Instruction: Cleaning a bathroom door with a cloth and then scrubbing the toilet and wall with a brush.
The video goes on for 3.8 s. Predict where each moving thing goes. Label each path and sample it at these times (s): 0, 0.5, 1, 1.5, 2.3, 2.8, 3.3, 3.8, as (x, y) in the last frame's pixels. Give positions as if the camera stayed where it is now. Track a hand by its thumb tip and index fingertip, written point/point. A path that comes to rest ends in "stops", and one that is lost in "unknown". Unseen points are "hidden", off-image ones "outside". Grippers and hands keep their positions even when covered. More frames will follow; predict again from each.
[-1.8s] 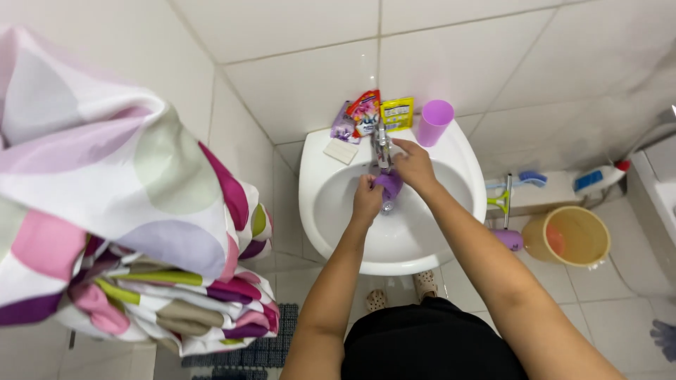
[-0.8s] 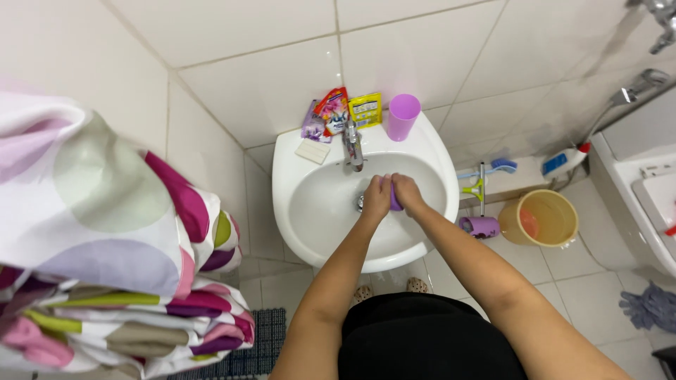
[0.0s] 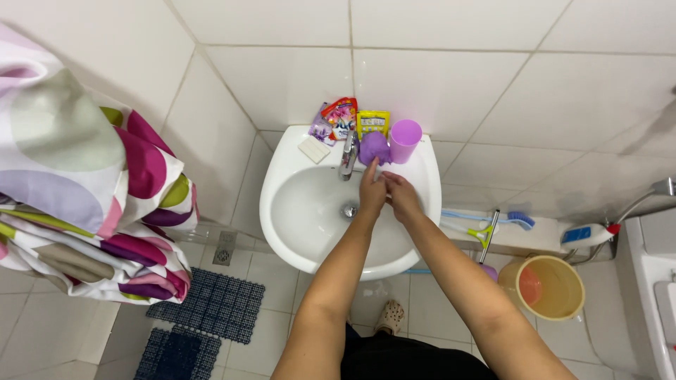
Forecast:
left hand: (380, 174)/(375, 160) (426, 204)/(429, 200) (556, 312)/(556, 311) outside outside outside outside outside
right hand: (385, 182)/(382, 173) (436, 219)/(437, 211) (547, 323)/(550, 316) outside outside outside outside outside

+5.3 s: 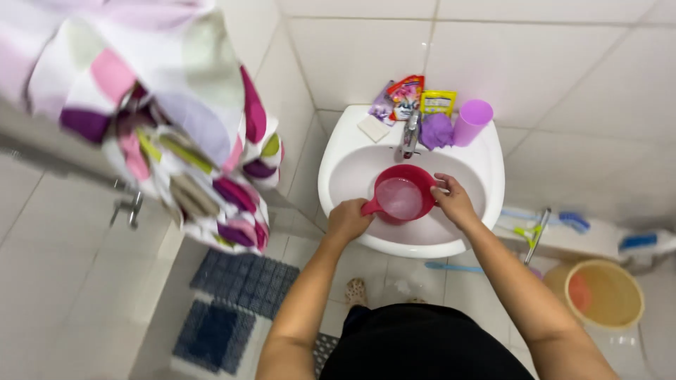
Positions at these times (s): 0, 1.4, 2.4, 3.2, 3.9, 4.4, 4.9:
red plastic water dipper: (402, 193) (415, 170) stops
white soap bar: (373, 129) (373, 129) (373, 129) (373, 129) (373, 129) (385, 125) (397, 121)
chrome faucet lever: (413, 121) (409, 138) (426, 113) stops
left hand: (373, 220)/(370, 213) (405, 174)/(411, 177) (407, 167)/(414, 167) (430, 193)/(437, 182) (412, 187)/(415, 182) (393, 126)/(384, 108) (405, 141)/(397, 123)
right hand: (431, 194)/(433, 181) (415, 145)/(411, 136) (408, 176)/(403, 172) (436, 212)/(434, 203) (430, 210)/(425, 201) (413, 172)/(412, 164) (425, 162)/(420, 158)

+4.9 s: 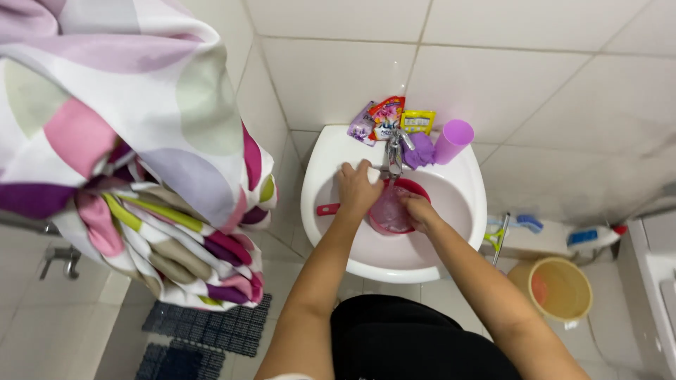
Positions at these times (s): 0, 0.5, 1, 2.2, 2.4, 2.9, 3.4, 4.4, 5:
white soap bar: (372, 175) hidden hidden hidden hidden hidden hidden (401, 213) (402, 219)
left hand: (379, 186)/(369, 166) (393, 197)/(387, 197) (398, 187)/(398, 185) (379, 203)/(380, 205) (378, 199)/(379, 200) (382, 193)/(384, 193) (382, 202)/(379, 197) (389, 202)/(392, 198) (384, 200)/(387, 201)
right hand: (399, 200)/(393, 195) (394, 193)/(380, 199) (401, 196)/(387, 199) (382, 195)/(380, 196) (386, 203)/(384, 203) (387, 200)/(374, 202) (387, 200)/(384, 197) (396, 204)/(396, 207) (393, 206)/(390, 205)

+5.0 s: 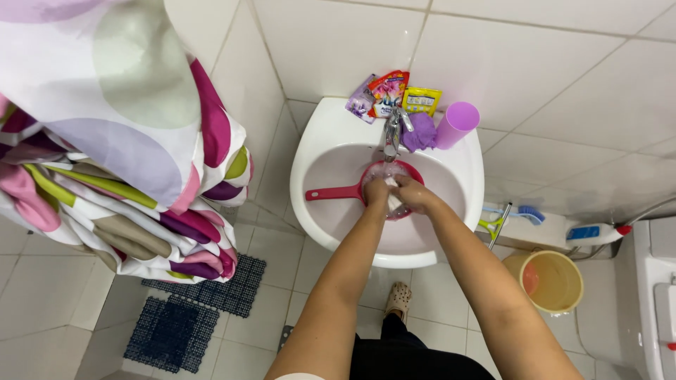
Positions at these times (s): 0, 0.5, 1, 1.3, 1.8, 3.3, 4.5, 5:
white soap bar: (394, 202) hidden hidden hidden hidden (379, 243) (269, 154) (269, 154)
left hand: (382, 178)/(386, 179) (382, 182)/(386, 179) (387, 186)/(389, 182) (390, 182)/(394, 176) (389, 181)/(389, 181) (384, 203)/(385, 201) (367, 208)/(369, 199) (355, 190)/(357, 186)
right hand: (389, 186)/(386, 185) (393, 191)/(388, 188) (395, 190)/(397, 186) (392, 184)/(396, 176) (392, 187)/(392, 187) (381, 212)/(380, 202) (348, 197)/(349, 192) (351, 191)/(342, 187)

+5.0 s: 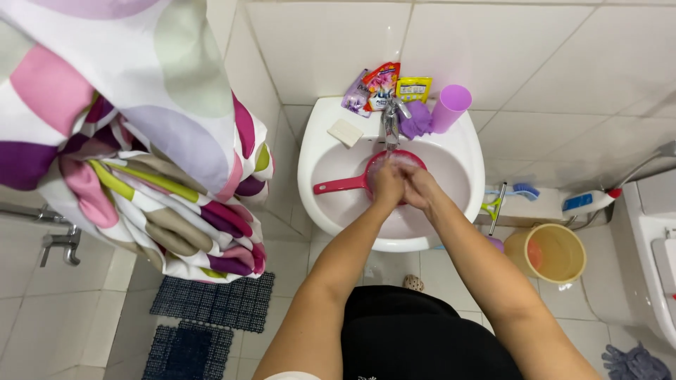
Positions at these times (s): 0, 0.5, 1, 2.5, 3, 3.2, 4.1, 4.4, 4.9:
purple cloth: (416, 119) (416, 119) (416, 119) (416, 119) (402, 125) (412, 153) (436, 178) (432, 187) (414, 199)
red plastic water dipper: (394, 176) (394, 176) (394, 176) (394, 176) (390, 185) (394, 189) (386, 191) (372, 189) (363, 196)
chrome faucet lever: (401, 109) (389, 116) stops
left hand: (401, 169)/(401, 165) (380, 160)/(382, 154) (399, 188)/(397, 184) (393, 187)/(393, 184) (389, 218)/(382, 214) (382, 213)/(382, 214) (404, 218)/(403, 218) (387, 205)/(384, 206) (390, 164)/(399, 160)
right hand: (401, 168)/(391, 167) (396, 126)/(395, 112) (403, 173)/(399, 169) (398, 174)/(396, 171) (404, 141)/(403, 122) (422, 155)/(417, 141) (453, 172)/(452, 169) (455, 165)/(454, 174) (426, 181)/(425, 178)

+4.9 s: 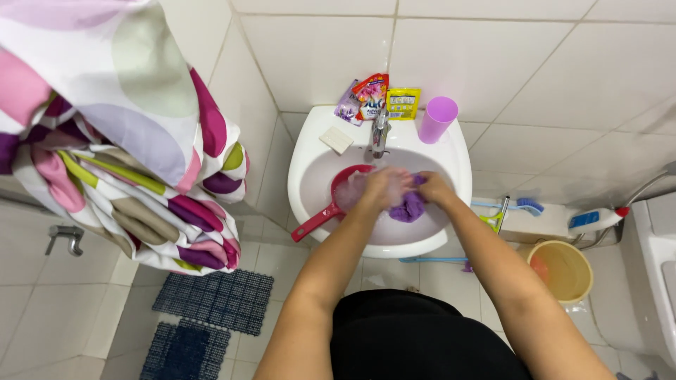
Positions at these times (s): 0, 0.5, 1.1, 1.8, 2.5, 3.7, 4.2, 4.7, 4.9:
purple cloth: (409, 203) (417, 166) (404, 178) (421, 174) (440, 168) (459, 138) (449, 137) (453, 129) (453, 129)
red plastic water dipper: (354, 190) (354, 190) (354, 190) (354, 190) (354, 190) (358, 186) (365, 183) (373, 178) (385, 179)
left hand: (378, 161)/(387, 158) (403, 178)/(397, 171) (405, 169)/(401, 160) (442, 165)/(451, 170) (431, 156)/(432, 161) (393, 180)/(387, 171) (379, 183)/(374, 169) (361, 191)/(354, 168) (363, 199)/(358, 169)
right hand: (414, 179)/(413, 177) (432, 157)/(430, 146) (416, 172)/(402, 173) (421, 197)/(419, 200) (439, 165)/(433, 165) (452, 146)/(459, 138) (438, 156)/(452, 138) (360, 191)/(365, 189) (365, 187)/(372, 187)

